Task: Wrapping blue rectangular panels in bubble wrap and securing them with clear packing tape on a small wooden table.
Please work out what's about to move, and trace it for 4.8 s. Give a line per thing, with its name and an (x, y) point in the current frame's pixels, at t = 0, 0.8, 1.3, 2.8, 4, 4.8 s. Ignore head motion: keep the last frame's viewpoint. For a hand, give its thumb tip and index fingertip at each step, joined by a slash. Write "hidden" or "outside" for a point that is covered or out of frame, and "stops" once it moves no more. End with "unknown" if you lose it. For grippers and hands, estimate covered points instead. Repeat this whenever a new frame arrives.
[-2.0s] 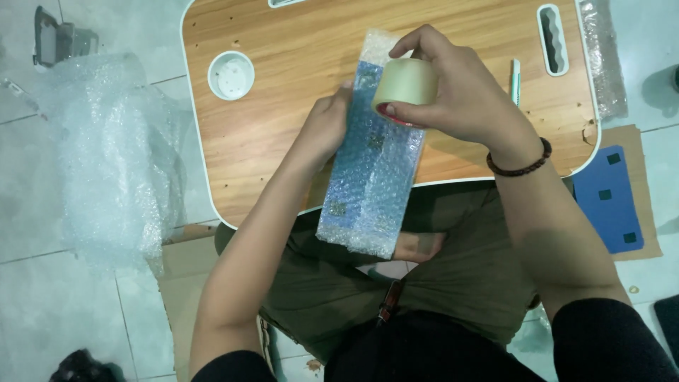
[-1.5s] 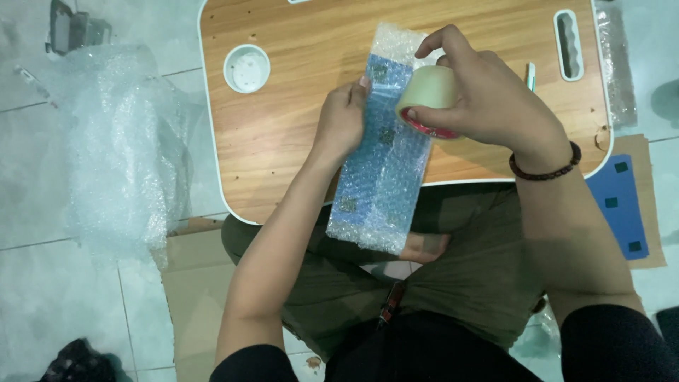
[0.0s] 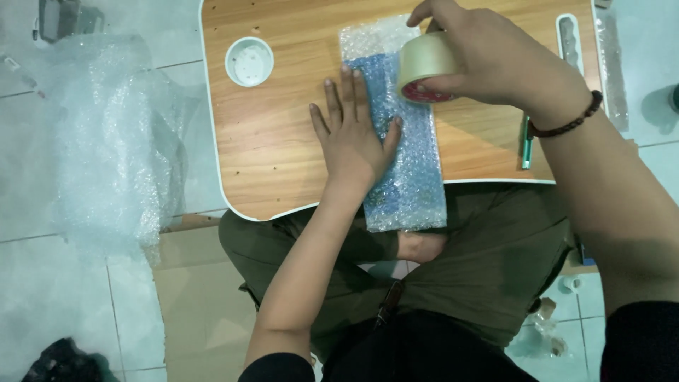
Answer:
bubble-wrapped blue panel: (395, 125) (402, 130) (391, 131) (377, 128) (387, 132) (395, 131)
clear packing tape roll: (429, 69) (427, 74) (427, 74) (438, 82) (437, 79) (479, 101)
green utility knife: (527, 136) (527, 136) (464, 146) hidden hidden (351, 34)
left hand: (397, 119)/(350, 76) (404, 123)/(361, 78) (409, 193)/(390, 141) (345, 107)/(347, 108) (348, 122)/(353, 121) (363, 68)/(340, 39)
right hand: (427, 92)/(420, 20) (530, 123)/(561, 91) (465, 166)/(504, 141) (394, 60)/(405, 56) (399, 53)/(408, 52) (465, 92)/(477, 71)

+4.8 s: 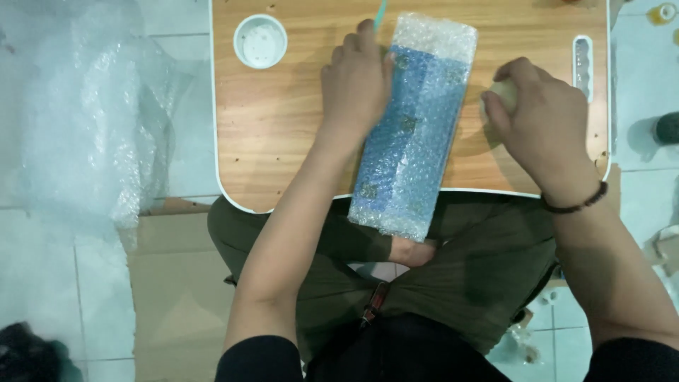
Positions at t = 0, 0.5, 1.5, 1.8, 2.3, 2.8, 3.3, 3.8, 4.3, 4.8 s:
bubble-wrapped blue panel: (413, 126) (409, 118) (412, 118) (416, 123) (417, 124) (416, 123) (415, 117) (420, 110) (418, 90) (461, 92)
clear packing tape roll: (501, 104) (508, 71) (512, 71) (504, 68) (505, 63) (506, 63) (510, 65) (516, 74) (540, 148) (537, 202)
green utility knife: (379, 19) (389, 19) (313, 68) stops
left hand: (385, 57)/(366, 23) (408, 66)/(374, 31) (391, 58)/(398, 33) (395, 71)/(393, 67) (399, 71)/(401, 62) (409, 73)/(391, 51) (380, 110)/(369, 85) (387, 207)/(385, 210) (353, 145)/(335, 136) (395, 156)/(402, 146)
right hand: (490, 94)/(505, 73) (446, 88)/(471, 65) (436, 93)/(476, 61) (433, 102)/(470, 59) (431, 105)/(468, 59) (433, 103)/(470, 58) (432, 91)/(472, 53) (447, 84)/(485, 56) (512, 144)/(556, 120) (550, 207)/(568, 179)

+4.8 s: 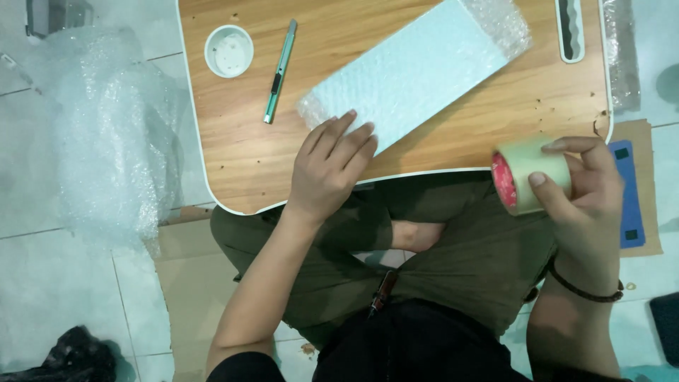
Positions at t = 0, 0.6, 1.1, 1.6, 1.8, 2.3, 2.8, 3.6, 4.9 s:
bubble-wrapped blue panel: (414, 72) (406, 78) (404, 83) stops
clear packing tape roll: (530, 176) (469, 189) (413, 184) (412, 183) (414, 189) (394, 190) (394, 195) (406, 211) (417, 209)
left hand: (367, 144)/(371, 133) (361, 158)/(365, 134) (419, 189)/(409, 161) (402, 167)/(398, 166) (396, 164)/(399, 160) (392, 126)/(390, 117) (392, 108)/(386, 105) (392, 107)/(386, 105) (313, 96)/(315, 87)
right hand: (540, 179)/(555, 147) (480, 200)/(485, 162) (418, 207)/(416, 172) (406, 226)/(422, 136) (407, 214)/(432, 126) (399, 227)/(406, 137) (410, 213)/(426, 143) (416, 231)/(392, 139) (430, 224)/(397, 133)

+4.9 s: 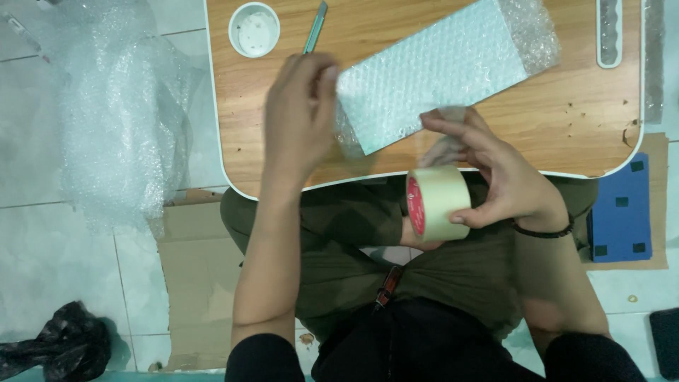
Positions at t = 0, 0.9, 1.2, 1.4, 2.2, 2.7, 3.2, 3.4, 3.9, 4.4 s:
clear packing tape roll: (438, 204) (472, 153) (475, 149) (476, 149) (488, 144) (549, 147) (574, 129) (563, 127) (570, 118) (615, 110)
green utility knife: (313, 38) (374, 107) (448, 131) (467, 127) (320, 88) (268, 74) stops
left hand: (340, 78)/(343, 68) (315, 130)/(313, 103) (383, 161)/(413, 118) (411, 160)/(435, 112) (334, 134)/(340, 96) (387, 136)/(369, 92) (400, 141)/(384, 109) (364, 141)/(343, 113) (341, 140)/(332, 109) (412, 179)/(392, 124)
right hand: (450, 220)/(423, 123) (474, 175)/(470, 71) (469, 170)/(471, 66) (467, 171)/(470, 65) (481, 163)/(494, 58) (542, 165)/(581, 50) (571, 140)/(588, 41) (558, 141)/(558, 56) (573, 143)/(560, 60) (432, 155)/(450, 112)

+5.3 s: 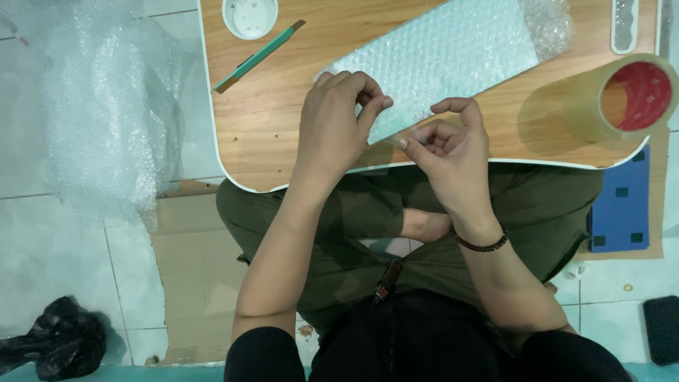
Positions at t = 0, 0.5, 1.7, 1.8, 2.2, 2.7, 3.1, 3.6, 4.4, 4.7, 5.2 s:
bubble-wrapped blue panel: (443, 57) (446, 57) (446, 57) (446, 57) (440, 56) (443, 55) (447, 57) (459, 44) (417, 30) (417, 32) (432, 40)
left hand: (391, 99)/(381, 100) (388, 96)/(378, 97) (384, 102)/(362, 74) (384, 98)/(359, 70) (366, 84)/(359, 71) (378, 151)/(362, 83) (377, 145)/(367, 91) (373, 143)/(364, 87) (340, 92)/(355, 79) (339, 92)/(357, 80) (348, 116)/(361, 85)
right hand: (399, 142)/(432, 111) (403, 143)/(436, 114) (394, 149)/(427, 113) (393, 149)/(426, 114) (395, 146)/(426, 114) (404, 143)/(430, 112) (402, 145)/(429, 118) (400, 140)/(443, 115) (370, 86)/(419, 60) (363, 75)/(430, 33) (399, 68)/(397, 71)

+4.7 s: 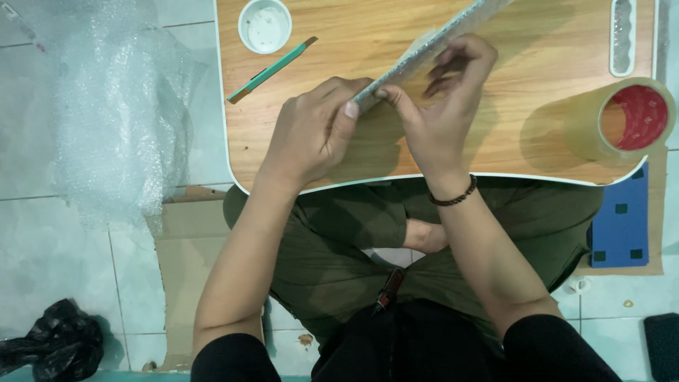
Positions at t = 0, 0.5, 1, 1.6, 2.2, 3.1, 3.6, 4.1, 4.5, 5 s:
bubble-wrapped blue panel: (433, 46) (447, 53) (419, 108) (425, 103) (437, 102) (398, 85) (445, 107) (453, 111) (442, 110) (437, 101)
left hand: (356, 100)/(372, 89) (360, 124)/(374, 95) (349, 187)/(360, 156) (339, 143)/(310, 106) (328, 139)/(319, 113) (274, 122)/(283, 127) (448, 212)/(457, 194) (420, 200)/(429, 191) (416, 205)/(419, 195) (419, 196)/(420, 190)
right hand: (377, 85)/(445, 47) (412, 79)/(411, 82) (509, 113)/(523, 89) (487, 92)/(526, 49) (527, 77)/(539, 54) (541, 76)/(555, 42) (458, 224)/(442, 177) (464, 218)/(466, 198) (464, 198)/(467, 195) (463, 187)/(470, 185)

